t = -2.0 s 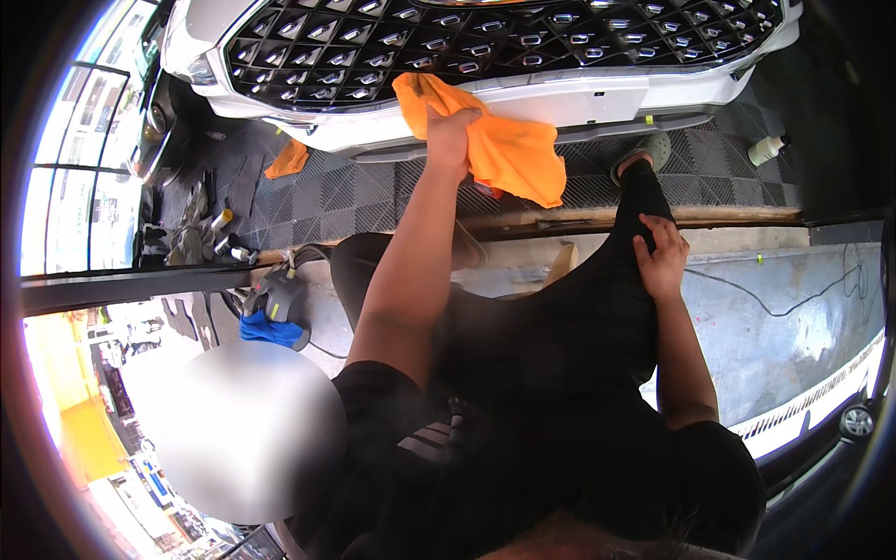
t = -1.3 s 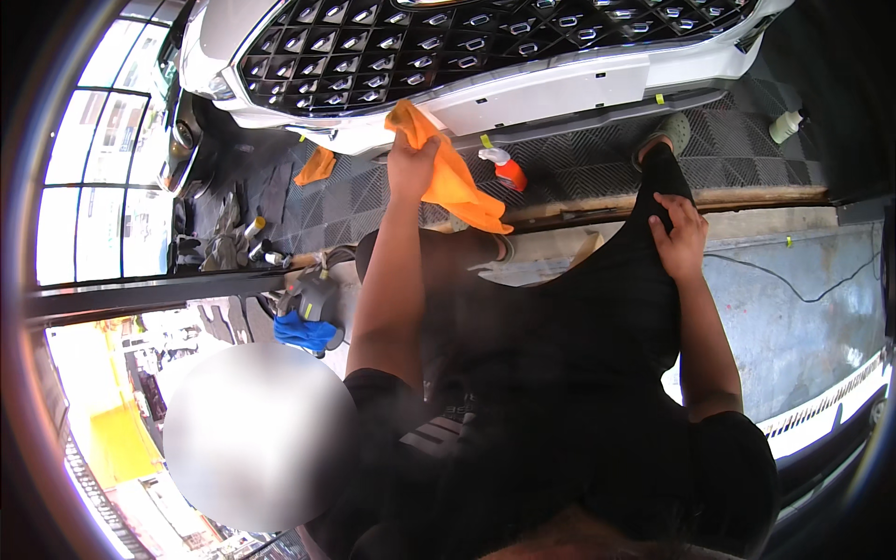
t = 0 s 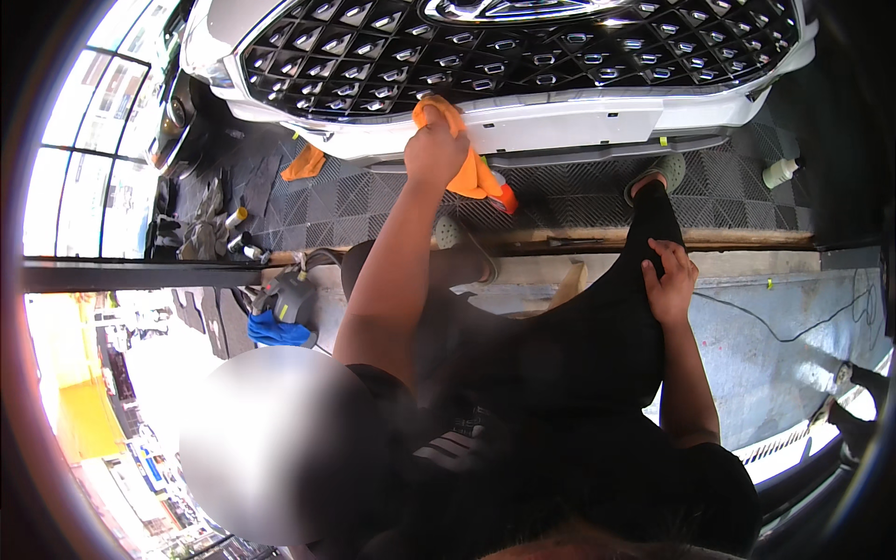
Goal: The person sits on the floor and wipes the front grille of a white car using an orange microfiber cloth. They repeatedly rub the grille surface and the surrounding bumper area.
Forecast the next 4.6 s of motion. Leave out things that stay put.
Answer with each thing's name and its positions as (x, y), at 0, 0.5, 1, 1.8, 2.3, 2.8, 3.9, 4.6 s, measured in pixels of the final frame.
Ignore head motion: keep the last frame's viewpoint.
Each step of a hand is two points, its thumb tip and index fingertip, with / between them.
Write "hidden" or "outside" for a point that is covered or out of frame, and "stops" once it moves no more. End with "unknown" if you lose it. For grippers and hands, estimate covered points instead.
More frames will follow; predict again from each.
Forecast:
orange microfiber cloth: (462, 154) (515, 126) (491, 123) (489, 133) (485, 138) (460, 225) (420, 148) (470, 159)
left hand: (461, 136)/(429, 117) (509, 128)/(485, 97) (490, 98)/(482, 76) (462, 77)/(473, 67) (479, 109)/(486, 92) (457, 176)/(470, 155) (412, 133)/(439, 127) (444, 142)/(462, 133)
right hand: (647, 265)/(652, 243) (650, 258)/(655, 236) (649, 256)/(654, 234) (648, 254)/(655, 232) (645, 250)/(652, 229) (504, 200)/(487, 155) (409, 90)/(402, 80) (449, 119)/(460, 86)

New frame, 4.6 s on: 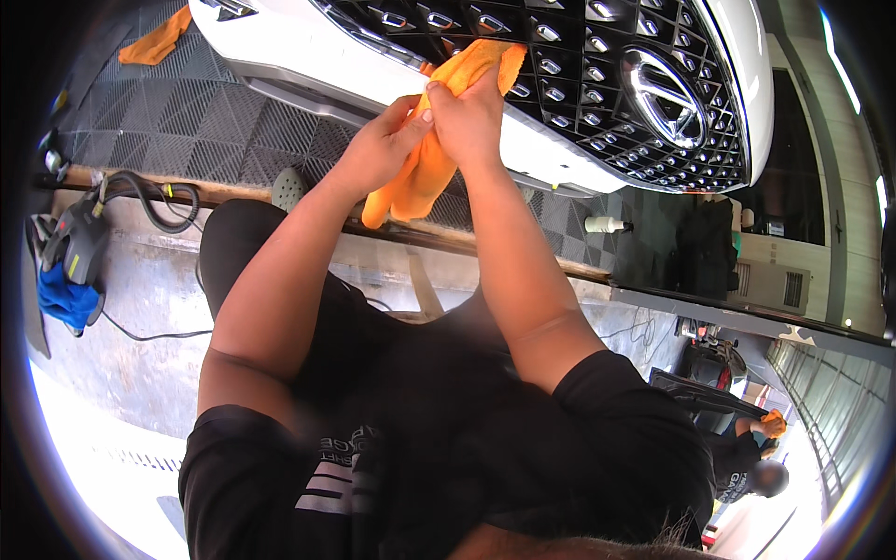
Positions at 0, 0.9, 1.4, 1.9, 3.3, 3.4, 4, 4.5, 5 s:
orange microfiber cloth: (428, 140) (464, 149) (459, 131) (473, 163) (469, 150) (471, 145) (470, 161) (443, 249) (481, 106)
left hand: (430, 113)/(431, 107) (426, 131)/(418, 112) (425, 143)/(422, 118) (427, 153)/(416, 132) (415, 186)/(417, 151) (415, 186)/(415, 153) (412, 178)/(413, 144) (459, 202)/(459, 203) (492, 116)/(480, 91)
right hand: (439, 87)/(467, 61) (533, 106)/(515, 79) (516, 60)/(492, 45) (508, 146)/(495, 105) (487, 135)/(529, 112) (502, 110)/(539, 85) (510, 128)/(510, 103) (496, 219)/(478, 184) (450, 278)/(447, 254)

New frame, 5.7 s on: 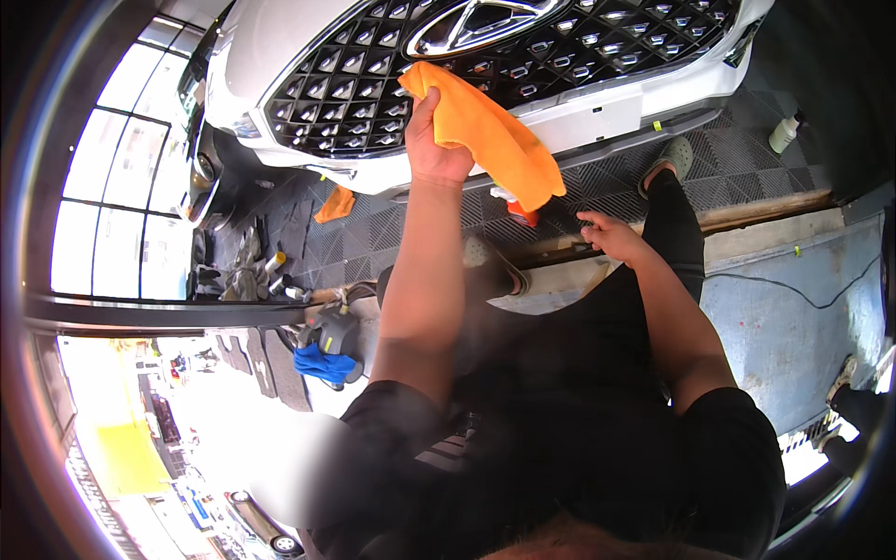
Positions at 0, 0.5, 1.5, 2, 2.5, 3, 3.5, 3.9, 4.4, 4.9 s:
orange microfiber cloth: (484, 132) (506, 133) (473, 154) (444, 136) (460, 135) (461, 129) (455, 136) (459, 139) (463, 141) (481, 212)
left hand: (428, 91)/(445, 76) (430, 73)/(447, 62) (421, 130)/(424, 112) (414, 97)/(394, 81) (425, 99)/(420, 74) (428, 92)/(427, 70) (412, 105)/(390, 76) (421, 112)/(392, 82) (426, 96)/(396, 72) (486, 161)/(483, 132)
right hand: (582, 232)/(578, 217) (578, 226)/(576, 210) (580, 232)/(578, 215) (583, 234)/(581, 216) (578, 231)/(576, 212) (572, 234)/(568, 209) (579, 232)/(577, 212) (581, 232)/(581, 213) (574, 234)/(572, 215) (580, 205)/(586, 173)

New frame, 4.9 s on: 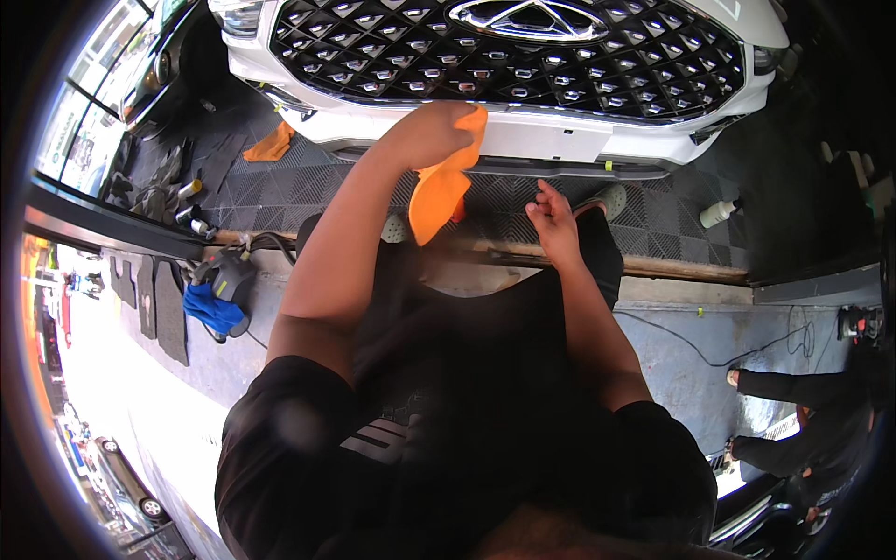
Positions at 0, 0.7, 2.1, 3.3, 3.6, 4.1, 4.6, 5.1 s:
orange microfiber cloth: (445, 179) (479, 181) (458, 178) (478, 109) (478, 116) (441, 99) (416, 105) (396, 116)
left hand: (471, 135)/(475, 110) (420, 143)/(420, 131) (434, 163)/(431, 130) (439, 174)/(441, 147) (451, 183)/(453, 159) (451, 188)/(454, 164) (449, 186)/(453, 169) (452, 183)/(455, 161)
right hand: (526, 208)/(539, 182) (514, 118)/(510, 95) (479, 123)/(471, 130) (497, 85)/(500, 46) (475, 78)/(500, 41) (452, 69)/(460, 38) (420, 59)/(411, 50) (399, 69)/(392, 63)

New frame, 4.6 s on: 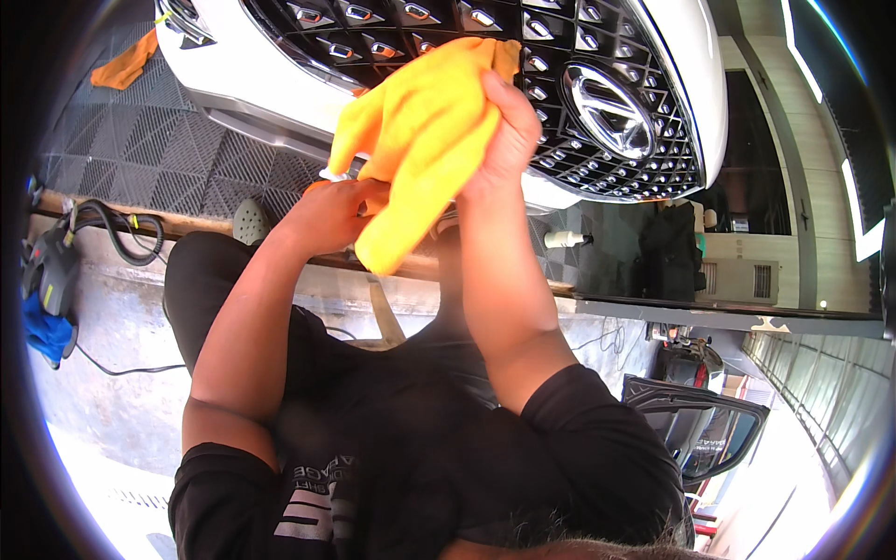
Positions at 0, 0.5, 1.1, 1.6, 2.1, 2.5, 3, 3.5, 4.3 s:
orange microfiber cloth: (427, 137) (393, 142) (398, 144) (399, 139) (452, 210) (464, 315) (450, 189) (447, 152) (387, 143)
left hand: (378, 221)/(380, 195) (382, 218)/(388, 187) (380, 227)/(385, 192) (375, 221)/(375, 198) (382, 361)/(397, 313) (450, 279)/(460, 215) (482, 109)/(484, 102) (507, 69)/(500, 74) (412, 107)/(413, 72)
right hand: (483, 83)/(454, 45) (445, 79)/(423, 51) (497, 80)/(463, 47) (477, 86)/(453, 44) (544, 234)/(481, 146) (535, 291)/(493, 210) (468, 282)/(474, 253) (439, 297)/(441, 272) (443, 295)/(448, 269)

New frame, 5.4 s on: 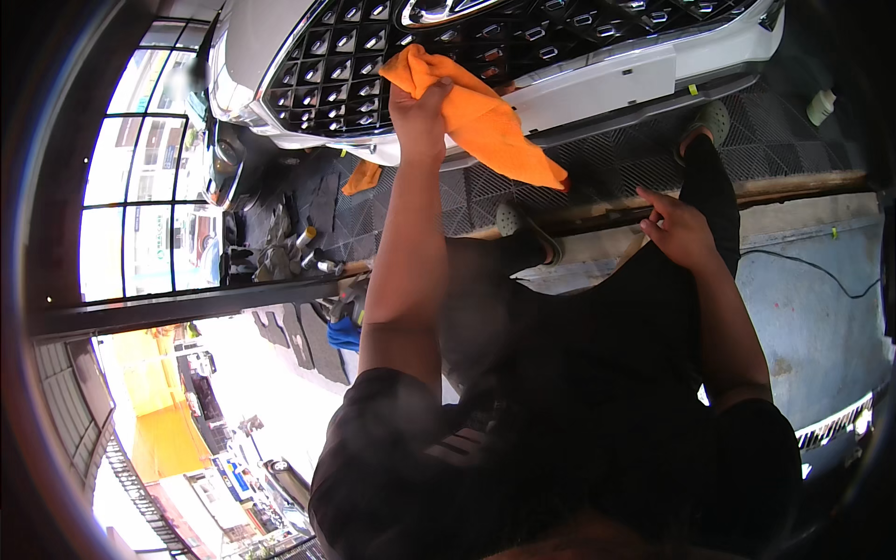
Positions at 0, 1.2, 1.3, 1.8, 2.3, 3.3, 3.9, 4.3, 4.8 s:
orange microfiber cloth: (476, 119) (441, 140) (430, 142) (521, 159) (454, 121) (462, 120) (477, 136) (477, 139) (474, 168)
left hand: (443, 81)/(426, 60) (421, 119)/(386, 112) (422, 113)/(386, 104) (473, 126)/(454, 107) (473, 102)/(421, 85) (428, 77)/(434, 67) (446, 78)/(451, 66) (459, 89)/(446, 74) (412, 118)/(420, 95)
right hand: (648, 226)/(643, 189) (650, 228)/(647, 192) (650, 228)/(647, 193) (651, 225)/(646, 188) (651, 221)/(647, 187) (712, 220)/(716, 197) (711, 212)/(714, 192) stops

